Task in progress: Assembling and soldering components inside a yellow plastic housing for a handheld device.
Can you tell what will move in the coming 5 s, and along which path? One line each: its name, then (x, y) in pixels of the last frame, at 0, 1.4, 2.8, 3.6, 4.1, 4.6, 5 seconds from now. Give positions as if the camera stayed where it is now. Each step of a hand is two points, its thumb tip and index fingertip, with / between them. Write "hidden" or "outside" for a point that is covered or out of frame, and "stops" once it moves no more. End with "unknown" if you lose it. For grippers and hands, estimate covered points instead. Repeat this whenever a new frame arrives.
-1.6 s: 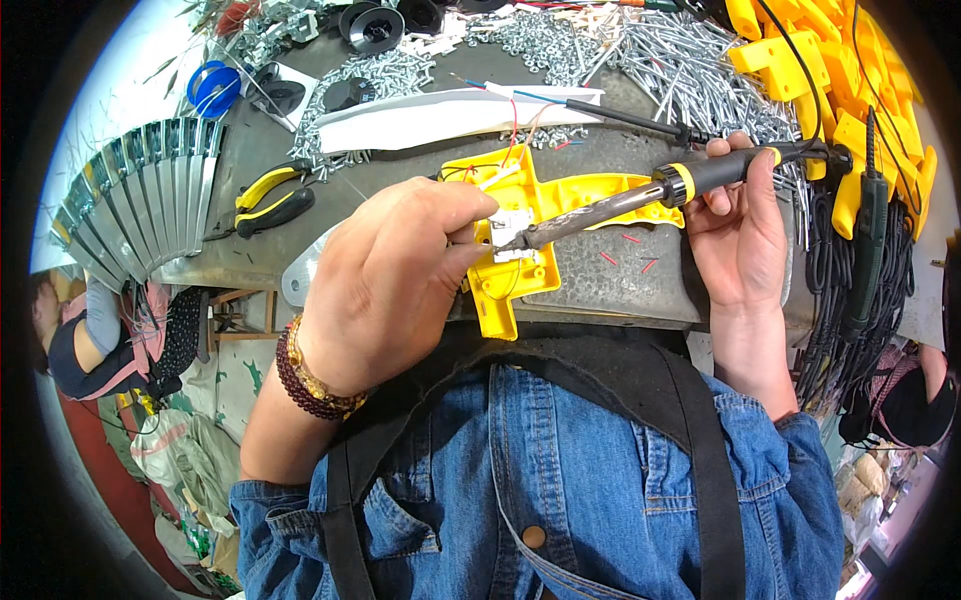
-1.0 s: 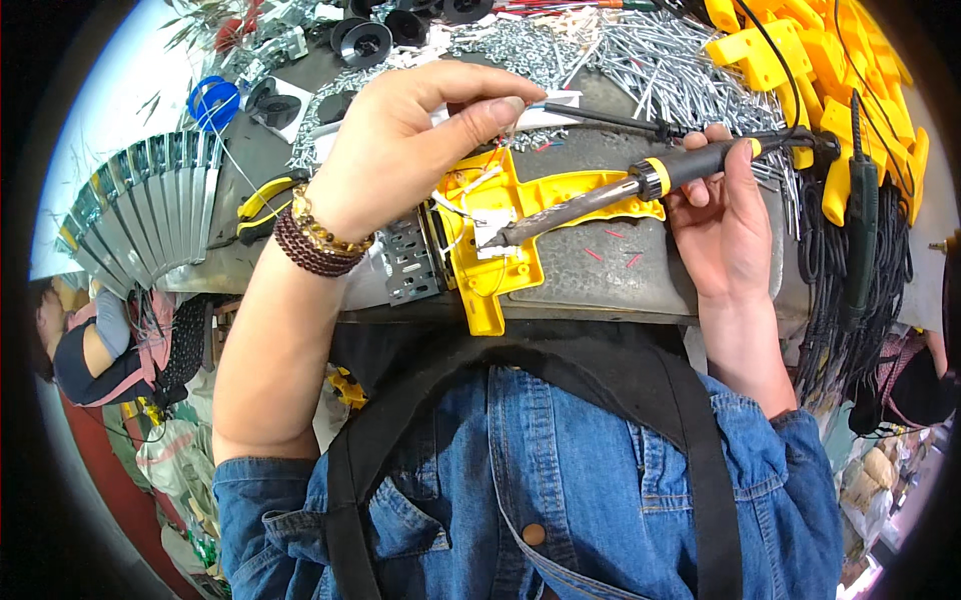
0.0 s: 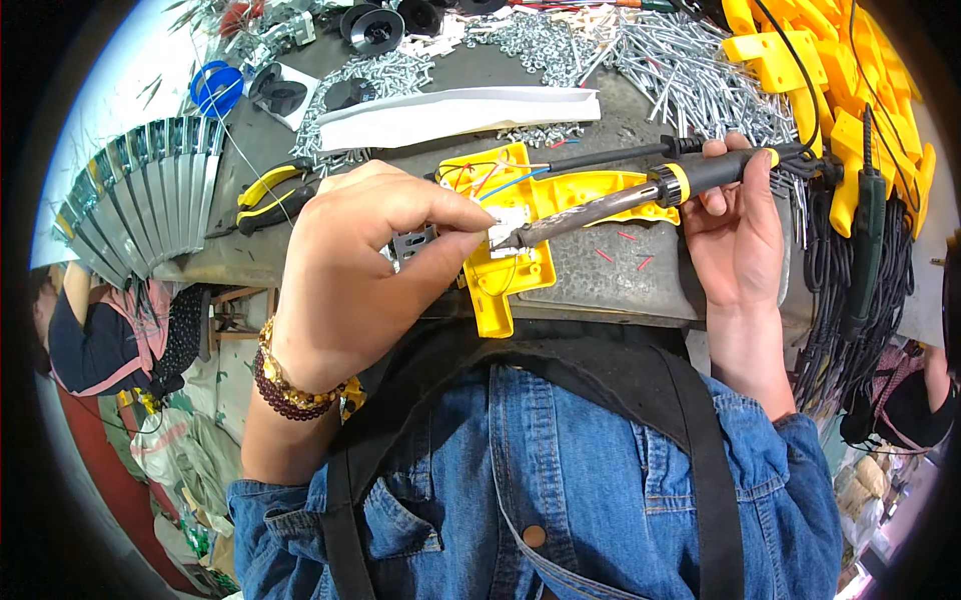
black and yellow soldering iron: (665, 186) (666, 181) (679, 182) (668, 183) (668, 184) (679, 184) (685, 177)
left hand: (458, 240)/(467, 224) (465, 238)/(452, 188) stops
right hand: (773, 162)/(733, 137) (767, 157)/(726, 136) (779, 163)/(739, 138) (772, 161)/(732, 138) (773, 159)/(733, 137) (782, 164)/(739, 139) (793, 167)/(754, 139)

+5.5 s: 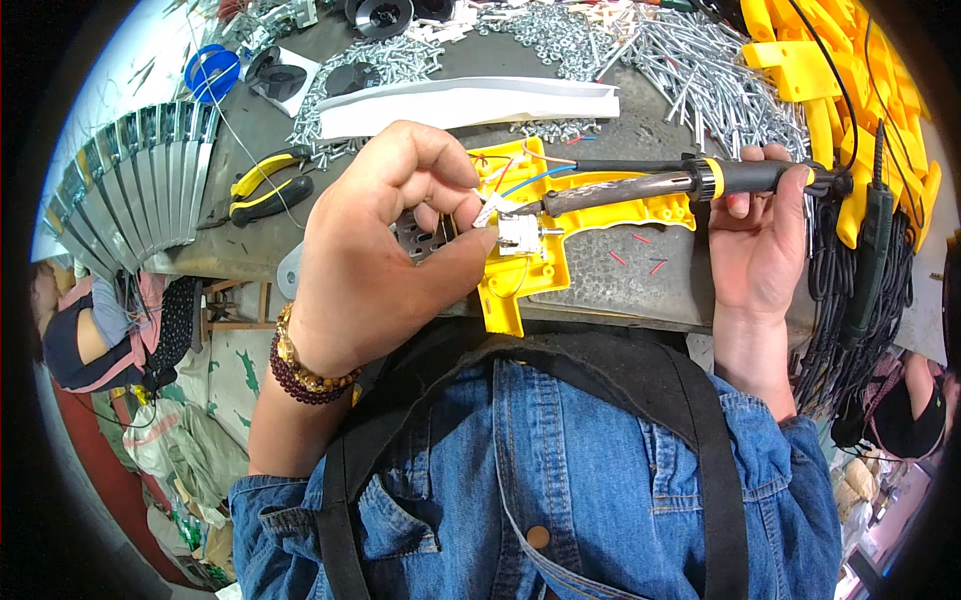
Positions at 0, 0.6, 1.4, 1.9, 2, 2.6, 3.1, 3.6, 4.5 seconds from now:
black and yellow soldering iron: (698, 180) (686, 178) (687, 179) (686, 178) (687, 178) (687, 179) (732, 174) hidden outside
left hand: (480, 235)/(463, 180) (477, 236)/(465, 183) (473, 237)/(463, 181) (474, 234)/(463, 188) (445, 205)/(439, 172) (465, 212)/(472, 192) (465, 203)/(470, 187) (470, 224)/(467, 204) (477, 214)/(479, 191)
right hand: (808, 180)/(768, 146) (799, 174)/(758, 142) (799, 177)/(758, 144) (798, 175)/(757, 142) (798, 175)/(756, 142) (797, 175)/(757, 144) (845, 192)/(811, 150) unknown

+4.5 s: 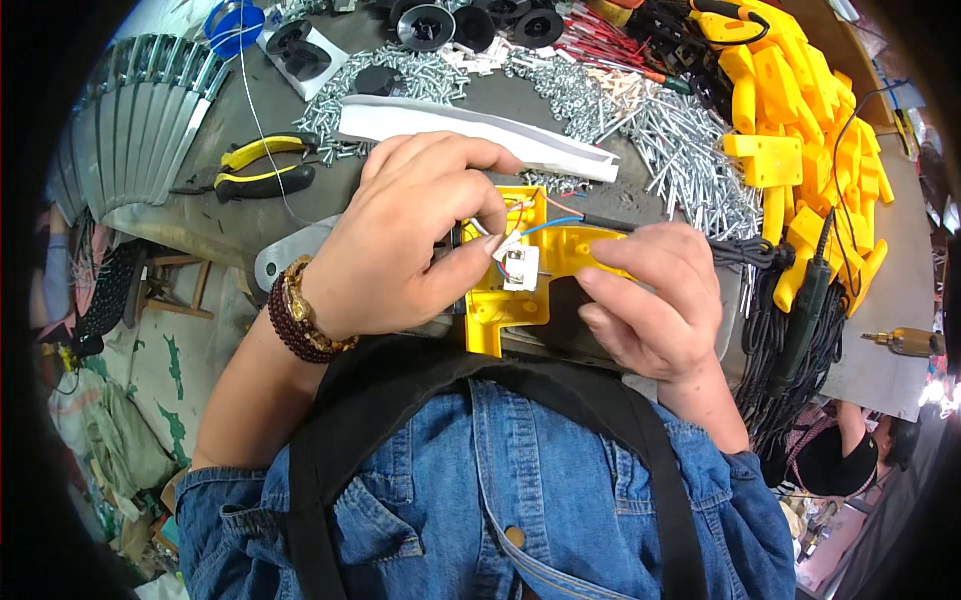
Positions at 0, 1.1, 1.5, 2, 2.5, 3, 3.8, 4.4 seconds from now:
yellow plastic housing with metal blade: (518, 255) (518, 255) (518, 255) (518, 255) (518, 255) (507, 256) (496, 252) (505, 253)
black power cord: (721, 249) (721, 249) (721, 249) (721, 249) (721, 249) (721, 249) (677, 238) (664, 241)
small white switch module: (520, 267) (511, 268) (506, 265) (506, 265) (506, 265) (502, 268) (484, 266) (501, 266)
right hand: (588, 298)/(596, 265) (530, 333)/(530, 261) (639, 418)/(646, 319) (773, 532)/(812, 497) (589, 440)/(622, 377) (507, 303)/(537, 276) (504, 299)/(518, 260) (504, 299)/(544, 282)

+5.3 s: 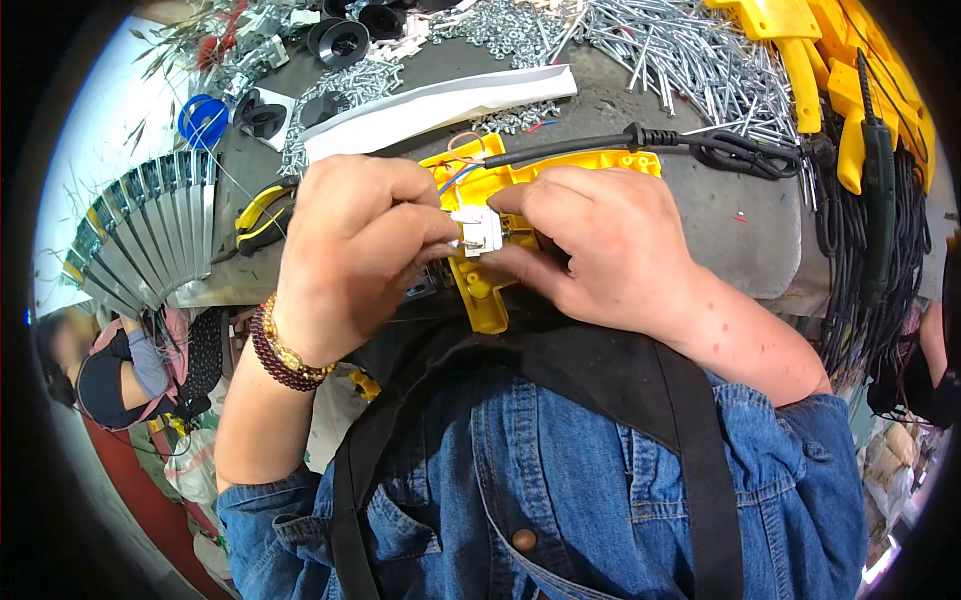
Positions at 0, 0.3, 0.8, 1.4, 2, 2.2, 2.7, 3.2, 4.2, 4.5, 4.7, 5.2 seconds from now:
yellow plastic housing with metal blade: (486, 214) (488, 214) (484, 216) (486, 213) (485, 216) (487, 216) (484, 218) (482, 233) (488, 233) (493, 233) (491, 233) (486, 227)
black power cord: (646, 136) (648, 137) (643, 140) (645, 143) (644, 144) (648, 138) (648, 137) (695, 137) stops
small white switch module: (479, 231) (482, 228) (473, 232) (470, 233) (473, 233) (479, 232) (481, 235) (495, 230) (492, 240) (498, 233) stops
left hand: (432, 247)/(440, 230) (437, 242)/(445, 226) (419, 260)/(438, 244) (419, 266)/(429, 249) (411, 270)/(446, 246) (423, 262)/(451, 248) (463, 292)/(416, 234) (480, 287)/(437, 229) (483, 291)/(451, 218) (485, 285)/(448, 210) (489, 288)/(450, 218) (494, 302)/(425, 184)
right hand: (499, 258)/(528, 225) (499, 256)/(524, 217) (503, 264)/(506, 210) (502, 262)/(503, 211) (502, 261)/(500, 208) (499, 260)/(510, 216) (491, 274)/(513, 214) (493, 254)/(506, 197) (528, 262)/(496, 199) (537, 250)/(490, 185) (539, 259)/(495, 194) (541, 255)/(510, 198)

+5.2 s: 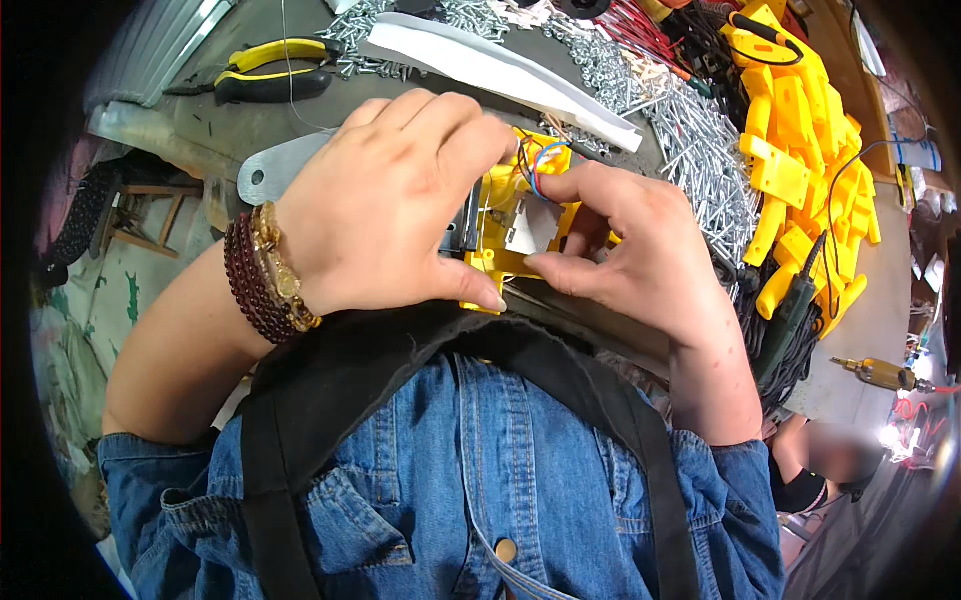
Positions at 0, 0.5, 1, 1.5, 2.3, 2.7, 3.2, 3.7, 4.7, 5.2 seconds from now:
yellow plastic housing with metal blade: (520, 214) (536, 223) (526, 221) (521, 214) (511, 210) (509, 206) (587, 241) (554, 263) (549, 280) (559, 287)
black power cord: (685, 230) (685, 230) (685, 230) (656, 196) (663, 202) (665, 208) (699, 252) (684, 268) (685, 290) (682, 288)
dark green electric screwdriver: (787, 322) (787, 322) (787, 322) (787, 322) (787, 322) (787, 322) (784, 320) (848, 258) (859, 229) (856, 240)
left hand: (485, 286)/(495, 144) (471, 267)/(573, 136) (466, 260)/(572, 121) (503, 216)/(524, 97) (491, 207)/(534, 102) (475, 208)/(533, 102) (507, 251)/(614, 169) (486, 264)/(572, 243) (507, 293)/(576, 284) (487, 269)/(532, 238)
right hand: (550, 262)/(552, 201) (552, 264)/(566, 226) (551, 254)/(543, 198) (540, 250)/(552, 200) (533, 249)/(536, 218) (532, 226)/(527, 207) (768, 334)/(797, 327) (893, 274)/(886, 217) unknown

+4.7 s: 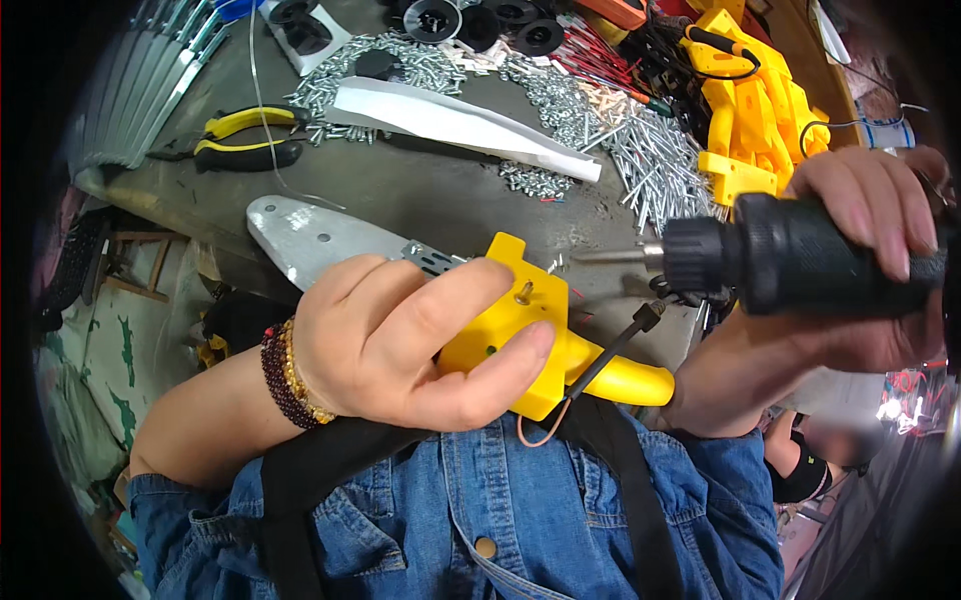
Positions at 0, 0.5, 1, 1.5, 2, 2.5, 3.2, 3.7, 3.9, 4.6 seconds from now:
yellow plastic housing with metal blade: (514, 327) (524, 331) (525, 330) (528, 333) (519, 332) (513, 330) (515, 301) (519, 310) stops
dark green electric screwdriver: (803, 256) (793, 274) (787, 285) (776, 295) (697, 157) (653, 129) (753, 181) (781, 222) (781, 247) (776, 308)
small silver screw: hidden (521, 286) (524, 285) (526, 284) (503, 295) (494, 298) (499, 282) (504, 287) hidden hidden
left hand: (478, 340)/(532, 336) (459, 320)/(494, 294) (457, 313)/(500, 288) (457, 318)/(484, 300) (455, 346)/(478, 350) (460, 342)/(475, 349) (442, 379)/(503, 314) (446, 240)/(464, 206) (535, 244)/(534, 195) (541, 256)/(533, 235)

